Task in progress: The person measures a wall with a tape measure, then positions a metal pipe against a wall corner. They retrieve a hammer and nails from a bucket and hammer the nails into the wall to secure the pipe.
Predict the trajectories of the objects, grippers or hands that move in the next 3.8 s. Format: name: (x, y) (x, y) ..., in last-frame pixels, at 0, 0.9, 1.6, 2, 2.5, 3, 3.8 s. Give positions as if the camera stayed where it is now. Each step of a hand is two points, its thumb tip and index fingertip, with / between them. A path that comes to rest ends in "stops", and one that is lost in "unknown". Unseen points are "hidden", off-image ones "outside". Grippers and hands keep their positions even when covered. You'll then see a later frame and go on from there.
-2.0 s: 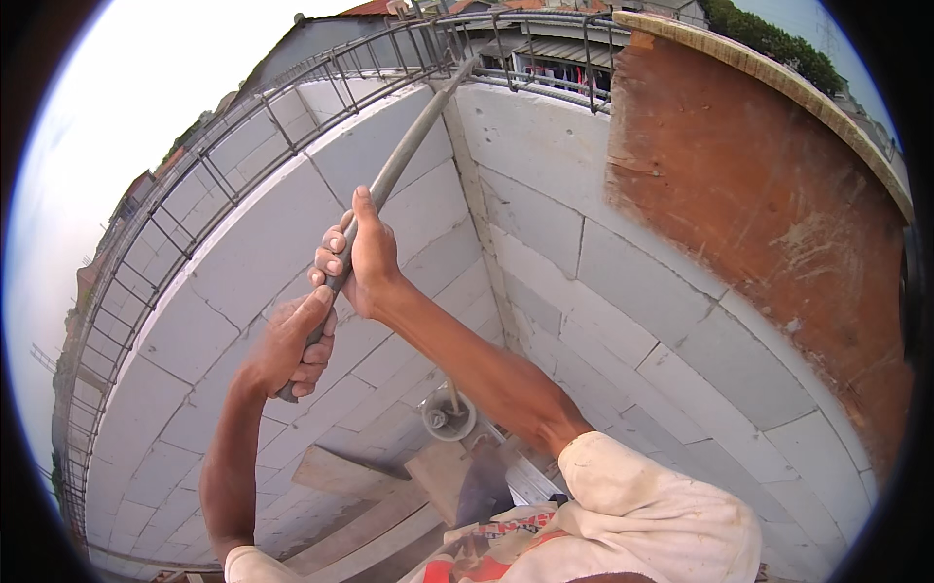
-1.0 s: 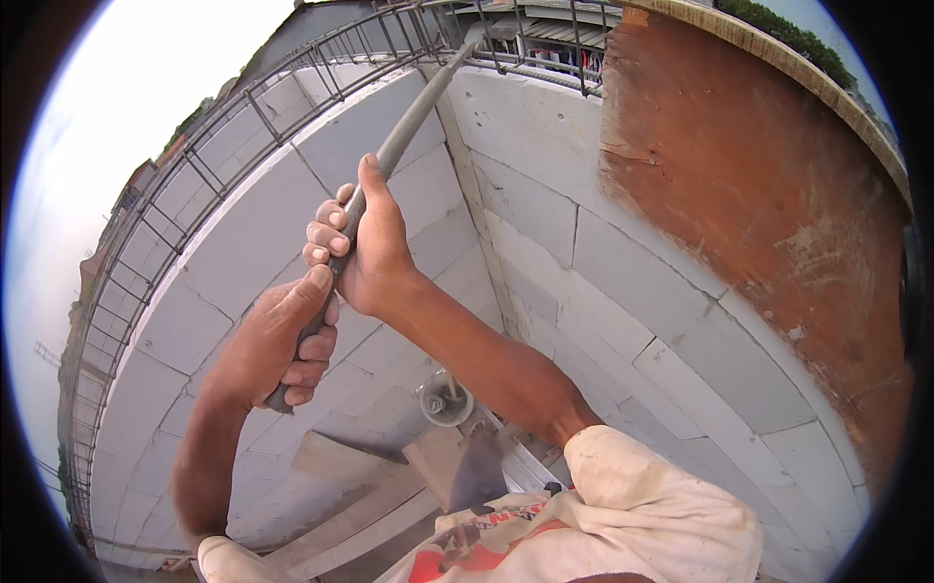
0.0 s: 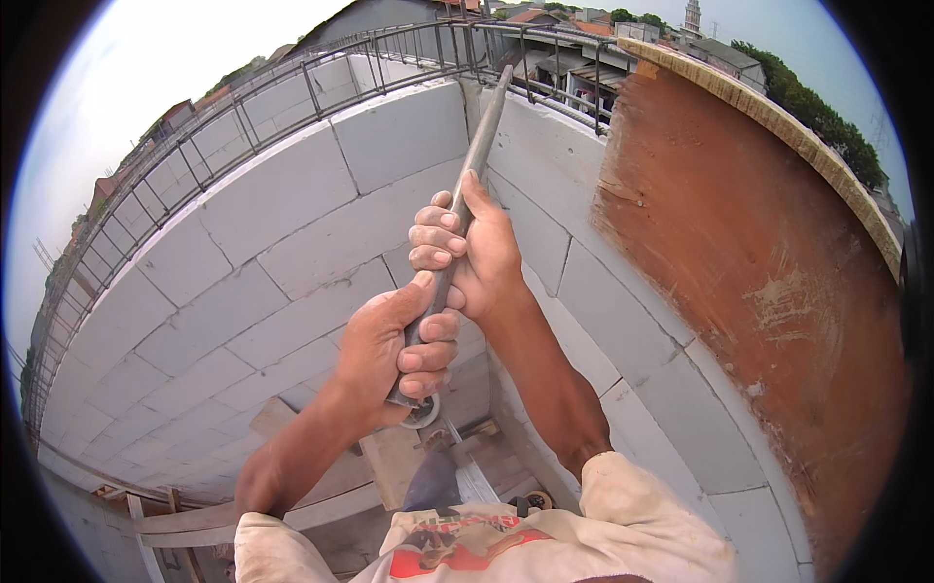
long gray metal pipe: (466, 197) (371, 177) (369, 152) (336, 120) (332, 135) (385, 144) (426, 160)
left hand: (419, 272)/(443, 303) (324, 268)/(338, 305) (306, 256)/(298, 257) (266, 216)/(256, 214) (269, 203)/(283, 223) (342, 203)/(359, 231) (414, 217)/(431, 245)
right hand: (476, 174)/(449, 198) (352, 171)/(354, 210) (354, 137)/(356, 163) (321, 107)/(329, 124) (354, 82)/(367, 114) (405, 117)/(372, 144) (438, 122)/(417, 143)

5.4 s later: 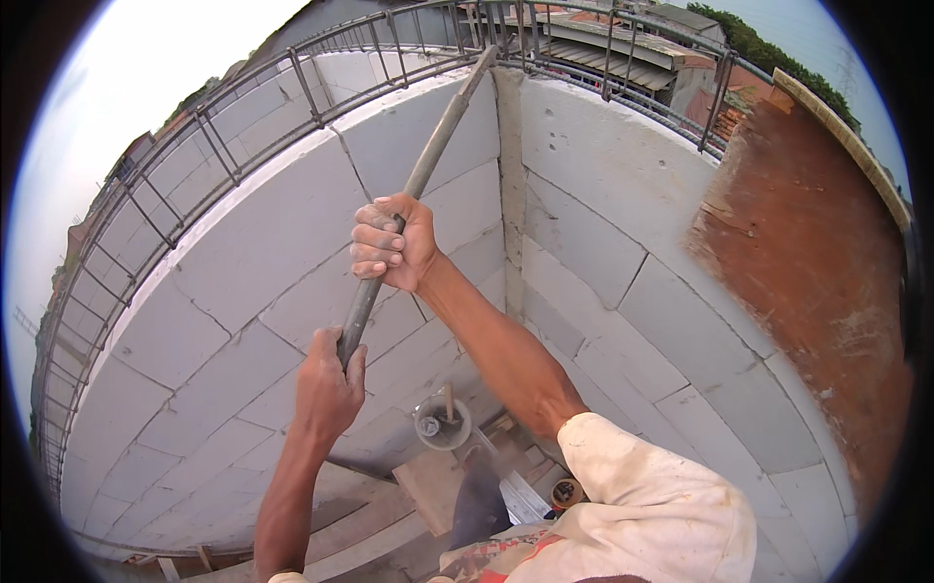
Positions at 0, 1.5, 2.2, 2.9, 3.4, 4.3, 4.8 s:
long gray metal pipe: (403, 207) (545, 238) (535, 232) (455, 218) (484, 247) (367, 123) (418, 170)
left hand: (361, 352)/(342, 336) (540, 363)/(570, 364) (557, 372)/(566, 378) unknown
right hand: (383, 197)/(403, 227) (539, 209)/(514, 250) (547, 215)/(515, 257) (427, 222)/(438, 242) (464, 243)/(468, 269) (361, 105)/(353, 126) (420, 123)/(404, 153)

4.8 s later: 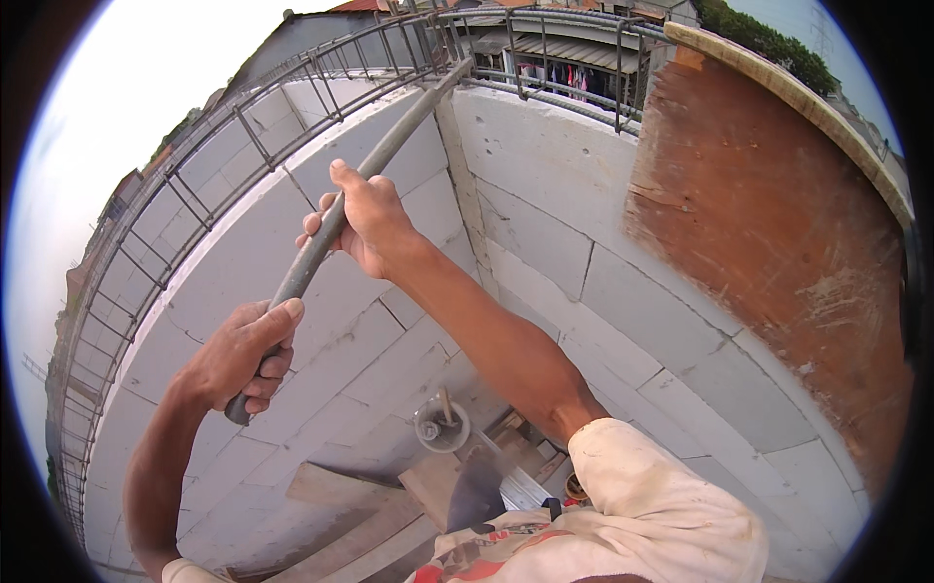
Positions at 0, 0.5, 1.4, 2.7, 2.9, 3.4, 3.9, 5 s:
long gray metal pipe: (346, 201) (399, 238) (513, 236) (483, 254) (479, 254) (459, 202) (481, 262) (444, 213)
left hand: (298, 296)/(282, 338) (345, 340)/(380, 361) (498, 340)/(532, 357) (517, 349)/(528, 369) (500, 336)/(528, 347) (426, 313)/(471, 327) (512, 434)/(511, 430) (414, 380)/(405, 393)
right hand: (349, 157)/(340, 185) (406, 221)/(372, 260) (495, 203)/(478, 248) (490, 215)/(481, 241) (476, 186)/(466, 208) (460, 92)/(451, 116) (463, 254)/(475, 289) (429, 191)/(430, 229)

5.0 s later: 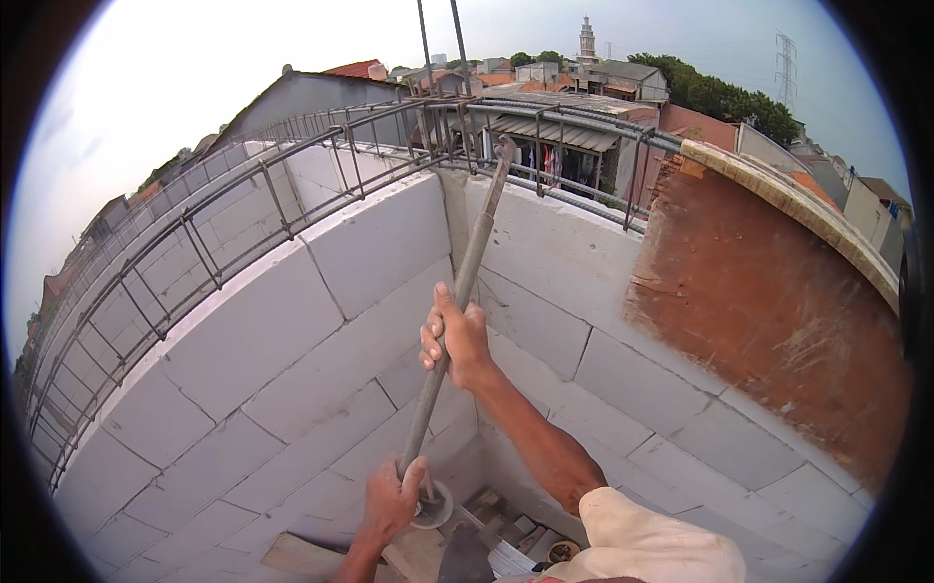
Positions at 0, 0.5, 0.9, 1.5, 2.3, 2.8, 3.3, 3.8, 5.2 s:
long gray metal pipe: (457, 302) (414, 275) (434, 264) (449, 261) (551, 302) (504, 317) (474, 366) (532, 536) (590, 582)
left hand: (423, 460)/(410, 473) (372, 446)/(362, 451) (406, 448)/(404, 430) (407, 421)/(445, 426) (557, 403)/(588, 407) (529, 419)/(550, 433) (498, 492)/(492, 490) (526, 572)/(510, 564) outside
right hand: (446, 280)/(445, 317) (417, 234)/(414, 267) (437, 195)/(434, 223) (460, 188)/(448, 216) (541, 266)/(522, 307) (522, 261)/(495, 295) (458, 357)/(472, 384) (544, 556)/(560, 554) outside

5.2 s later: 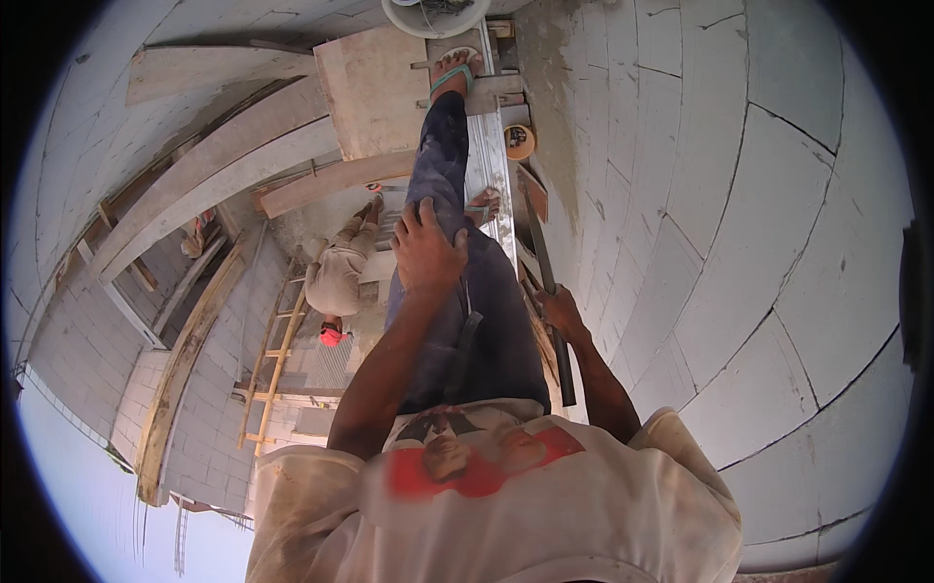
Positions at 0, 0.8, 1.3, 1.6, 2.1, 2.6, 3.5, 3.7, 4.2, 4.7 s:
long gray metal pipe: (546, 284) (487, 328) (485, 273) (484, 240) (494, 246) (497, 231) hidden hidden hidden hidden
wooden-handled claw hammer: outside outside outside outside outside outside outside outside (463, 1) (452, 111)
left hand: (459, 232)/(423, 198) (419, 222)/(399, 173) (410, 221)/(375, 166) (399, 220)/(356, 164) (412, 214)/(371, 153) (410, 222)/(391, 158) (422, 236)/(386, 185) (426, 237)/(387, 189) (434, 231)/(396, 185) (445, 92)/(454, 98)
right hand: (538, 293)/(544, 294) (490, 318)/(486, 322) (490, 268)/(488, 267) (496, 245)/(491, 239) (497, 242)/(493, 248) (501, 226)/(498, 232) outside outside (463, 4)/(463, 6) (480, 156)/(502, 137)

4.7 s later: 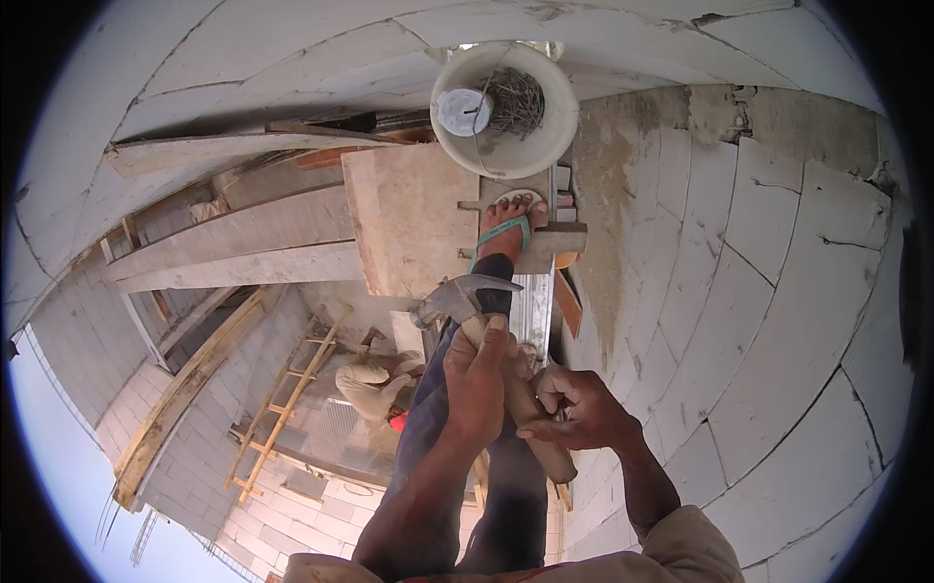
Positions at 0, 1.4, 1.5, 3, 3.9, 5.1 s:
wooden-handled claw hammer: (504, 376) (486, 352) (485, 351) (482, 334) (488, 335) (509, 365)
small bunch of nails: (517, 105) (517, 105) (517, 105) hidden (525, 103) (537, 131)
left hand: (499, 318)/(509, 316) (494, 300)/(514, 310) (494, 300)/(514, 309) (494, 289)/(503, 309) (502, 288)/(514, 310) (520, 312)/(526, 334)
right hand: (526, 409)/(558, 391) (543, 135)/(545, 126) (544, 137)/(545, 128) (527, 104)/(524, 92) (520, 110)/(537, 103) (545, 112)/(545, 113)

